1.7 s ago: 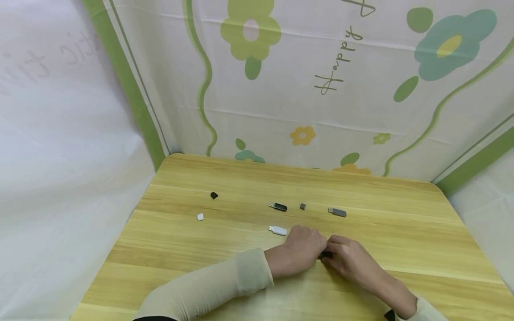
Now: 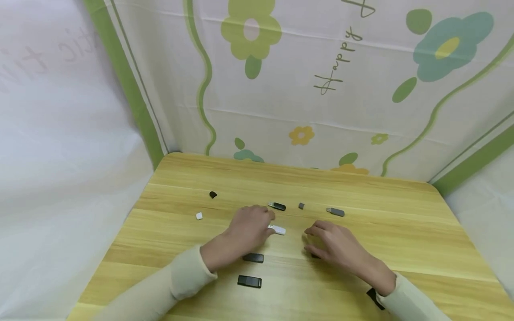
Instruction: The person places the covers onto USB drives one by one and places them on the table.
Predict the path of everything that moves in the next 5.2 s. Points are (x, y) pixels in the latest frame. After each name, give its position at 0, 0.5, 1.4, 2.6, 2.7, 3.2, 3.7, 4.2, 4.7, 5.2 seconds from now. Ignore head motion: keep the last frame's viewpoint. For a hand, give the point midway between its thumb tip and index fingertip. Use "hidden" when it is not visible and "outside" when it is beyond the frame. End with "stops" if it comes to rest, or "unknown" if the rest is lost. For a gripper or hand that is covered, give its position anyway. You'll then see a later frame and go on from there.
white USB drive: (277, 229) (277, 229) (277, 229) (278, 230) (278, 230) (274, 229) (267, 226) (263, 226) stops
white USB cap: (199, 216) (199, 216) (199, 216) (203, 216) (205, 215) (227, 217) (245, 222) (252, 225) stops
left hand: (274, 229) (242, 222) (195, 223) (201, 220) (204, 219) (225, 221) (243, 226) (250, 229) stops
right hand: (307, 243) (294, 236) (278, 234) (279, 234) (280, 234) (275, 233) (267, 230) (265, 231) stops

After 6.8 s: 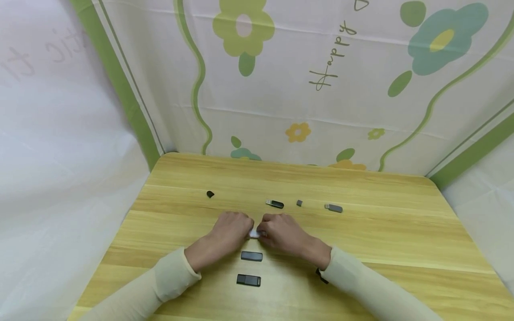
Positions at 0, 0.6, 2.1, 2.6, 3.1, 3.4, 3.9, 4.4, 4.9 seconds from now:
black USB cap: (210, 193) (210, 193) (210, 193) (210, 194) (210, 194) (210, 194) (219, 197) (228, 198) (238, 200)
left hand: (246, 234) (246, 235) (203, 193) (208, 194) (207, 198) (207, 199) (216, 202) (227, 203) (237, 204)
right hand: (257, 237) (258, 238) (273, 206) (273, 206) (274, 208) (274, 207) (274, 207) (273, 207) (268, 207)

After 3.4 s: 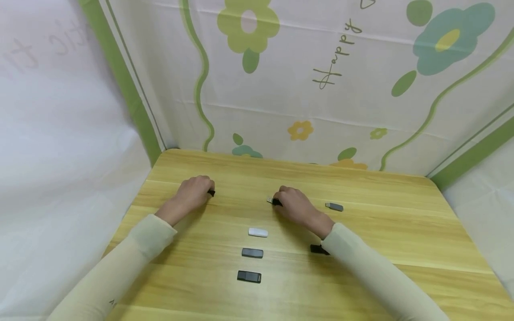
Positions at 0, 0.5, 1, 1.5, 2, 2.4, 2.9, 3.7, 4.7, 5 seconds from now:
glossy black USB drive: (275, 202) (276, 203) (275, 203) (270, 202) (265, 203) (263, 204) stops
black USB cap: (212, 192) (221, 194) (230, 196) (240, 198) (248, 202) (250, 203) (252, 204) stops
left hand: (209, 196) (218, 200) (228, 201) (239, 202) (247, 205) (250, 206) (251, 207) stops
right hand: (275, 206) (276, 206) (274, 205) (269, 205) (264, 207) (262, 208) (261, 209) stops

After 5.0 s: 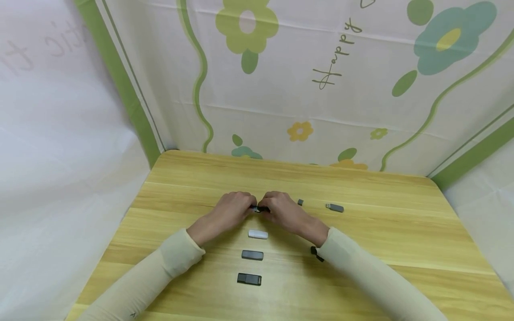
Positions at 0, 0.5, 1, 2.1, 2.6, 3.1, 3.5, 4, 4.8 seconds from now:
left hand: (252, 212) (250, 214) (249, 215) (256, 208) (273, 203) (291, 202) (299, 203) stops
right hand: (259, 213) (257, 214) (259, 218) (266, 214) (290, 206) (324, 200) (334, 207) stops

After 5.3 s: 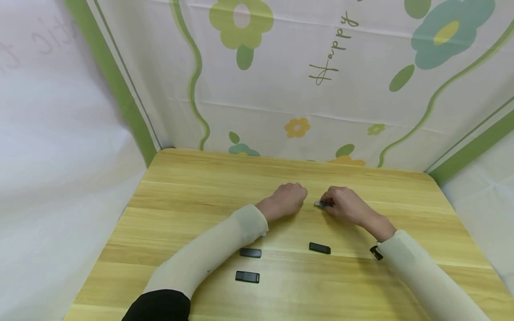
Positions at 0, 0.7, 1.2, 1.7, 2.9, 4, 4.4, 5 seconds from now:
gray USB drive: (324, 204) (318, 203) (316, 203) (316, 202) (315, 202) (315, 204) (313, 207) (311, 208)
right hand: (325, 207) (319, 206) (317, 207) (316, 206) (313, 206) (313, 208) (310, 211) (309, 212)

